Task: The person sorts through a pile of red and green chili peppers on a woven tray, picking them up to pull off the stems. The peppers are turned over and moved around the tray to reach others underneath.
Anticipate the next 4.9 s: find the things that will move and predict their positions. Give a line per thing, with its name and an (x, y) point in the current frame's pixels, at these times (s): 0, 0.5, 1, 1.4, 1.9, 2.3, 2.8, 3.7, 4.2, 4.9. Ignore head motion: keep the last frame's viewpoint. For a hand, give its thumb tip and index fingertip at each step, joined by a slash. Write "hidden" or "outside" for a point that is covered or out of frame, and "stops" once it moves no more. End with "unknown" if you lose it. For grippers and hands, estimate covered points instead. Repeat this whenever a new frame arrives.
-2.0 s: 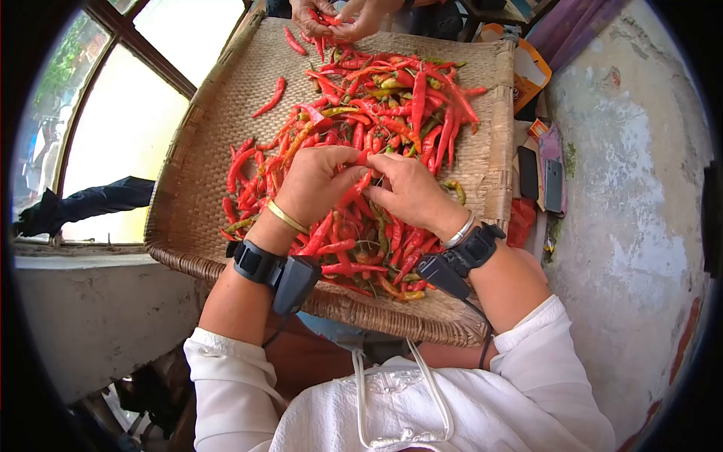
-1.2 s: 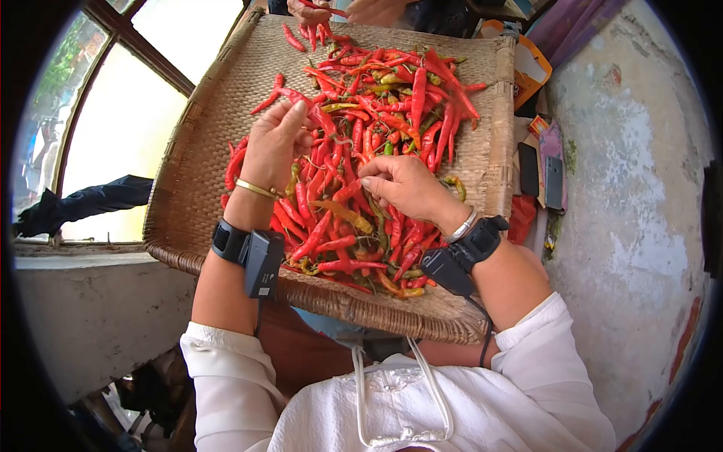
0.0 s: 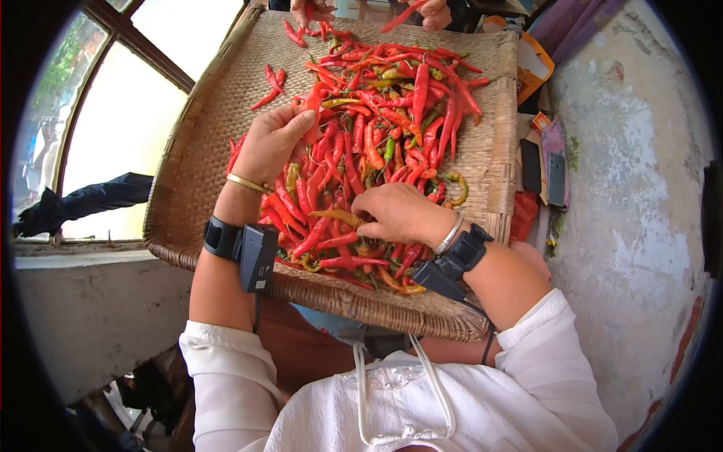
red chili pepper: (313, 111) (293, 92) (293, 92) (293, 92) (293, 92) (293, 92) hidden hidden hidden hidden
yellow chili pepper: (337, 216) (342, 210) (333, 117) (271, 49) stops
red chili pepper: hidden hidden hidden hidden (328, 158) (359, 165) (371, 166) hidden hidden hidden
red chili pepper: hidden hidden hidden hidden hidden hidden hidden hidden (357, 208) (361, 170)
left hand: (311, 112)/(316, 118) (357, 155)/(358, 154) (305, 105)/(312, 105) (329, 173)/(313, 166) (337, 180)/(329, 150) (362, 191)/(363, 156) (353, 184)/(345, 152) (380, 246)/(384, 210) (331, 217)/(324, 218) (344, 184)/(339, 178)
right hand: (364, 234)/(366, 215) (370, 219)/(376, 214) (375, 161)/(376, 165) (374, 170)/(374, 171) (373, 166)/(373, 167) (368, 168)/(380, 182) (399, 138)/(392, 159) (434, 249)/(427, 267) (449, 217)/(433, 233) (381, 163)/(377, 157)

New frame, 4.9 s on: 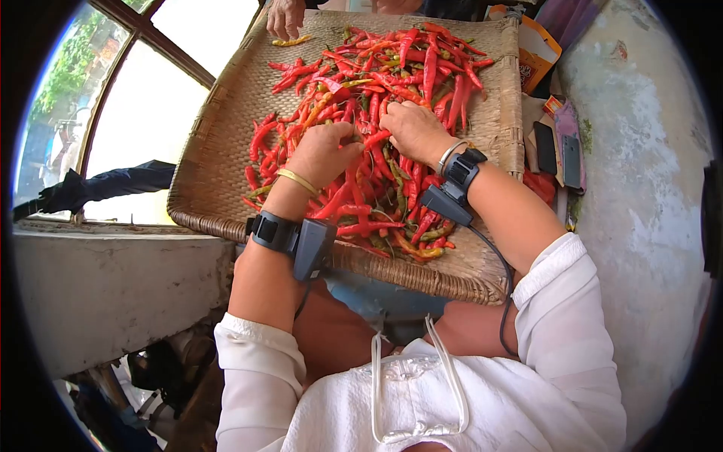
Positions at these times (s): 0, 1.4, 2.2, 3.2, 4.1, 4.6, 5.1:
long red chili pepper: hidden (413, 114) (379, 129) (385, 155) (371, 112) (289, 81) (289, 81)
left hand: (360, 148)/(355, 144) (332, 88)/(332, 98) (379, 201)/(361, 192) (377, 148)/(383, 150) (349, 118)/(348, 127) (377, 142)/(357, 147) (361, 113)/(356, 127)
right hand: (395, 133)/(391, 128) (409, 119)/(402, 130) (402, 144)/(394, 145) (407, 132)/(396, 131) (425, 105)/(416, 103) (431, 175)/(431, 166) (433, 190)/(426, 188)

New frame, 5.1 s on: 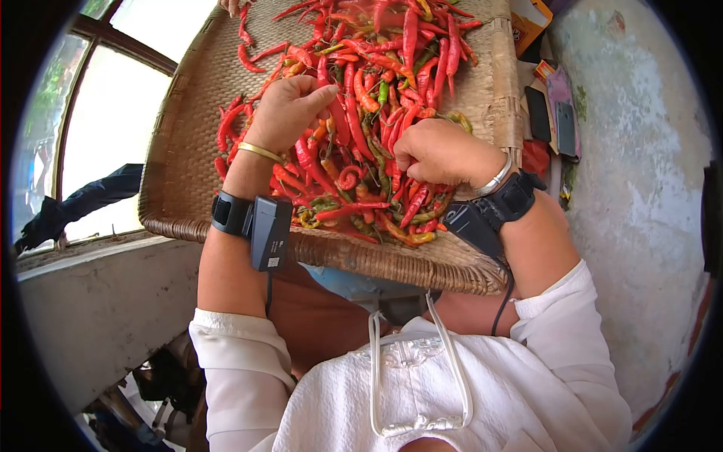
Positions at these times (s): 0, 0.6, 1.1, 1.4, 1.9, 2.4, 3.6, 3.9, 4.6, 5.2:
orange-red chili pepper: hidden (431, 169) (423, 177) (408, 171) (298, 45) hidden hidden hidden hidden hidden
long red chili pepper: hidden hidden hidden hidden hidden (399, 145) (281, 31) stops
left hand: (333, 87)/(328, 104) (398, 147)/(387, 167) (338, 82)/(342, 77) (409, 174)/(405, 165) (291, 59)/(301, 58) (407, 165)/(403, 164) (296, 89)/(300, 74) (289, 91)/(280, 74) (360, 106)/(360, 81) (334, 92)/(329, 71)
right hand: (422, 168)/(413, 166) (399, 128)/(392, 128) (449, 168)/(451, 158) (426, 171)/(429, 164) (435, 153)/(430, 145) (404, 122)/(398, 121) (395, 118)/(398, 109) (381, 126)/(376, 115) (372, 99)/(374, 96) (397, 125)/(395, 119)

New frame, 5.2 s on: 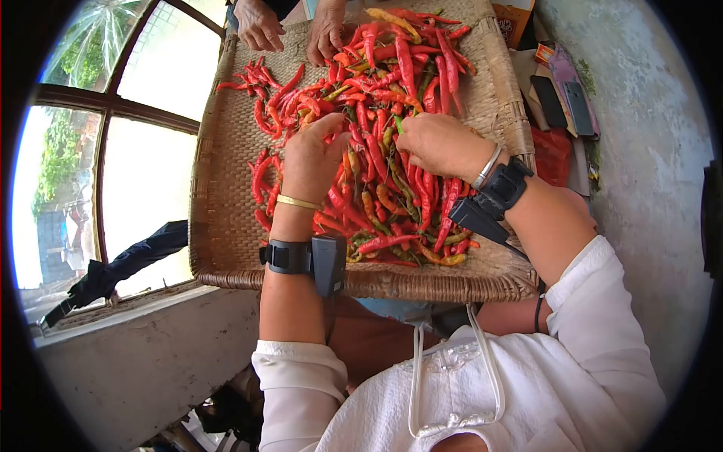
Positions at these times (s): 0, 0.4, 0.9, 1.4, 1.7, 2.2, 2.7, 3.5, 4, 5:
red chili pepper: hidden (410, 149) (292, 88) hidden hidden hidden hidden hidden hidden hidden
red chili pepper: hidden hidden hidden hidden (429, 176) (285, 79) hidden hidden hidden hidden
long red chili pepper: hidden hidden hidden hidden hidden hidden hidden hidden (256, 99) (273, 106)
olive green chili pepper: hidden hidden hidden hidden hidden hidden hidden (414, 182) (414, 172) (376, 125)
left hand: (349, 139)/(340, 119) (404, 170)/(400, 155) (288, 98)/(307, 100) (393, 189)/(397, 171) (426, 182)/(421, 177) (282, 98)/(295, 91) (374, 172)/(383, 163) (363, 162)/(370, 156) (247, 102)/(256, 100) (387, 142)/(387, 145)
right hand: (413, 156)/(410, 150) (413, 158)/(413, 152) (420, 128)/(419, 123) (441, 158)/(436, 155) (438, 170)/(432, 162) (406, 146)/(405, 138) (411, 183)/(402, 182) (426, 163)/(418, 162) (430, 156)/(424, 151) (387, 128)/(395, 146)

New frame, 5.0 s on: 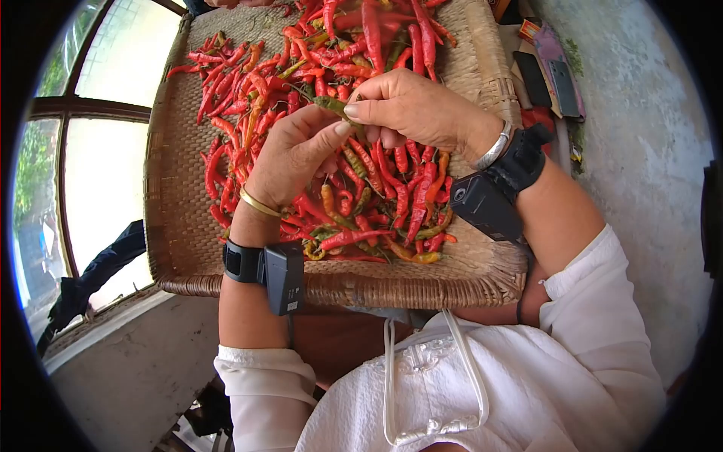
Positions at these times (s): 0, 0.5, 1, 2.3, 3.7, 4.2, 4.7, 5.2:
orange-green chili pepper: hidden hidden hidden (337, 168) (210, 61) hidden hidden hidden
left hand: (345, 127)/(347, 130) (327, 136)/(333, 143) (314, 150)/(302, 146) (326, 176)/(321, 171) (263, 113)/(267, 111) (331, 201)/(315, 195) (308, 144)/(302, 132) (330, 154)/(330, 151)
right hand: (345, 110)/(356, 132) (349, 98)/(354, 115) (343, 107)/(353, 123) (342, 140)/(334, 124) (348, 108)/(343, 102) (344, 138)/(343, 129) (345, 136)/(346, 128) (342, 145)/(335, 123)

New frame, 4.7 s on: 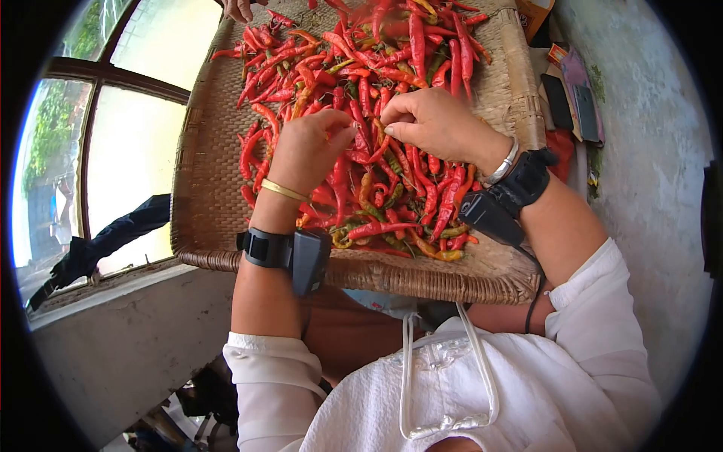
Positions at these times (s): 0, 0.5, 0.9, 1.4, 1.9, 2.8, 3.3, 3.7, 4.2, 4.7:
large red chili pepper: hidden hidden hidden hidden hidden (365, 97) (249, 75) (298, 75) hidden hidden
long red chili pepper: hidden hidden hidden hidden hidden hidden hidden hidden (433, 132) (363, 92)
left hand: (353, 134)/(348, 122) (373, 146)/(372, 143) (378, 144)/(374, 143) (241, 83)/(243, 77) (347, 156)/(334, 149) (370, 117)/(370, 116) (238, 74)/(246, 77) (289, 71)/(302, 83) (436, 157)/(439, 150) (370, 102)/(373, 123)
right hand: (390, 130)/(390, 124) (386, 138)/(381, 117) (391, 123)/(405, 138) (401, 86)/(395, 97) (383, 129)/(382, 136) (375, 144)/(358, 124) (391, 154)/(382, 150) (379, 165)/(371, 162) (401, 75)/(388, 76) (398, 75)/(393, 66)

